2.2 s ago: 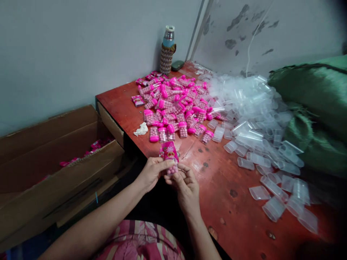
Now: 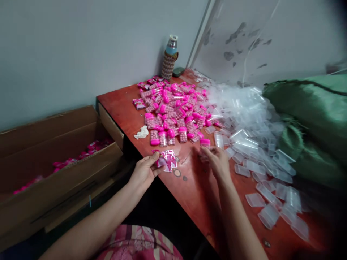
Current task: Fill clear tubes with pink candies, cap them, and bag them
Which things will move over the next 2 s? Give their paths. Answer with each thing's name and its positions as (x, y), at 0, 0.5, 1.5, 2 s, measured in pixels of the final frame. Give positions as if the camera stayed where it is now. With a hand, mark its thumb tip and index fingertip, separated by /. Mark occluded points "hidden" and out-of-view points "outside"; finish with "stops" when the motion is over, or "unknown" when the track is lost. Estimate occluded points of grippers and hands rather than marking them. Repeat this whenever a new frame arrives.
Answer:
pink-capped candy tube: (192, 155) (172, 173) (175, 170) (173, 170)
pink printed wrapper sleeve: (161, 160) (167, 156) (172, 156) (173, 162)
left hand: (159, 154)/(159, 156) (165, 154)/(165, 158) (177, 165)/(176, 170) (177, 171)/(175, 178)

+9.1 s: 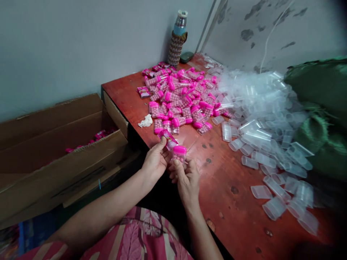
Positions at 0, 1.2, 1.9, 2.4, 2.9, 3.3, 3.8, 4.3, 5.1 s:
pink-capped candy tube: (179, 155) (181, 160) (186, 161) (185, 161) (186, 161) (184, 161) (184, 162) (173, 157) hidden
pink printed wrapper sleeve: (170, 141) (174, 146) (176, 144) (183, 144) (183, 145) (181, 144) (184, 151) (170, 150) hidden
left hand: (166, 138)/(167, 141) (176, 145)/(179, 149) (173, 143)/(177, 146) (183, 146)/(182, 153) (189, 154)/(188, 160) (187, 154)/(187, 157) (189, 160)/(188, 167) (175, 159)/(175, 164) (170, 152)/(175, 147)
right hand: (177, 161)/(178, 160) (181, 166)/(181, 165) (184, 167)/(184, 166) (184, 166)/(184, 166) (183, 168)/(183, 168) (181, 167)/(181, 168) (181, 167)/(181, 169) (178, 164)/(181, 160) (185, 159)/(183, 158)

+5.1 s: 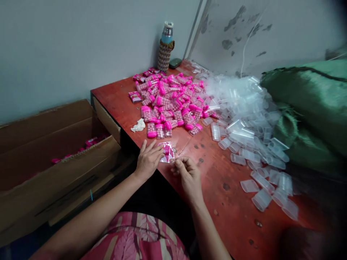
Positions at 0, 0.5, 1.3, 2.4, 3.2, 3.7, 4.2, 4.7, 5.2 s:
pink-capped candy tube: hidden hidden (178, 130) (172, 160) (169, 154) (90, 123) hidden hidden hidden
pink printed wrapper sleeve: (166, 152) (165, 148) (150, 146) (168, 144) (168, 147) (90, 123) hidden hidden hidden
pink printed wrapper sleeve: hidden hidden hidden hidden hidden (165, 151) (165, 151) (168, 148) (151, 150)
left hand: (164, 155)/(168, 150) (164, 152)/(168, 153) (145, 141)/(145, 142) (172, 151)/(170, 158) (170, 156)/(171, 163) (105, 130)/(121, 129) (163, 157)/(168, 151) (164, 156)/(164, 146) (149, 151)/(151, 153)
right hand: (178, 160)/(177, 160) (172, 150)/(174, 143) (174, 137)/(176, 136) (169, 165)/(170, 168) (172, 166)/(174, 161) (174, 159)/(174, 161) (178, 159)/(177, 162) (173, 151)/(178, 143) (165, 129)/(171, 128)

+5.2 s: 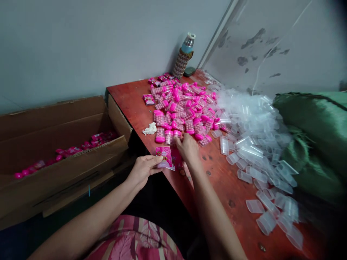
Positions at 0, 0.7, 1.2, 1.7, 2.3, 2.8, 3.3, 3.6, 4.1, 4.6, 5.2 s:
pink-capped candy tube: (177, 136) (183, 161) (180, 169) (179, 168) (182, 167) (180, 163) (116, 123) hidden hidden hidden hidden
pink printed wrapper sleeve: (164, 157) (163, 153) (176, 153) (179, 152) (184, 154) (180, 158) (115, 123) hidden hidden hidden hidden
pink-capped candy tube: (169, 136) (169, 136) (169, 136) (169, 136) (169, 136) (169, 136) (169, 136) (169, 136) (169, 136) (169, 136) (176, 142)
pink printed wrapper sleeve: hidden hidden hidden hidden hidden hidden (177, 160) (177, 160) (180, 158) (168, 160) (151, 152)
left hand: (163, 157)/(163, 159) (161, 150)/(161, 151) (177, 156)/(175, 159) (181, 157)/(180, 165) (186, 164)/(184, 170) (183, 167)/(182, 171) (132, 136)/(135, 136) (169, 160)/(169, 150) (175, 164)/(181, 159) (168, 162)/(169, 165) (151, 150)/(152, 153)
right hand: (178, 137)/(182, 136) (185, 166)/(181, 171) (180, 176)/(176, 179) (178, 175)/(174, 177) (182, 174)/(176, 179) (183, 174)/(181, 173) (185, 168)/(183, 169) (193, 170)/(189, 172) (189, 164)/(190, 159) (175, 149)/(175, 148) (173, 146)/(174, 149)

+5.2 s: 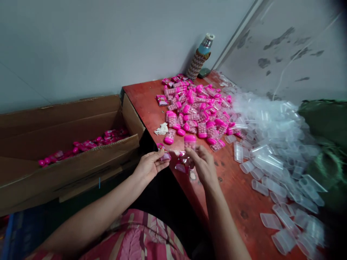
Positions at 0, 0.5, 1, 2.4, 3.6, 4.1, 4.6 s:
pink-capped candy tube: (190, 144) (185, 167) (189, 168) (180, 165) hidden hidden hidden
pink printed wrapper sleeve: (164, 152) (177, 152) (189, 153) (178, 160) hidden hidden hidden
pink-capped candy tube: (170, 136) (170, 136) (170, 136) (170, 136) (170, 136) (170, 138) (175, 142)
pink printed wrapper sleeve: hidden hidden hidden (191, 160) (190, 161) (162, 159) (153, 152)
left hand: (164, 151)/(164, 153) (178, 153)/(177, 156) (190, 159)/(188, 163) (186, 171)/(182, 180) (186, 164)/(187, 154) (162, 158)/(163, 161) (153, 149)/(153, 150)
right hand: (187, 148)/(187, 151) (183, 173)/(182, 173) (186, 175)/(186, 173) (183, 172)/(186, 173) (196, 161)/(199, 156) (175, 139)/(169, 133) (179, 144)/(180, 140)

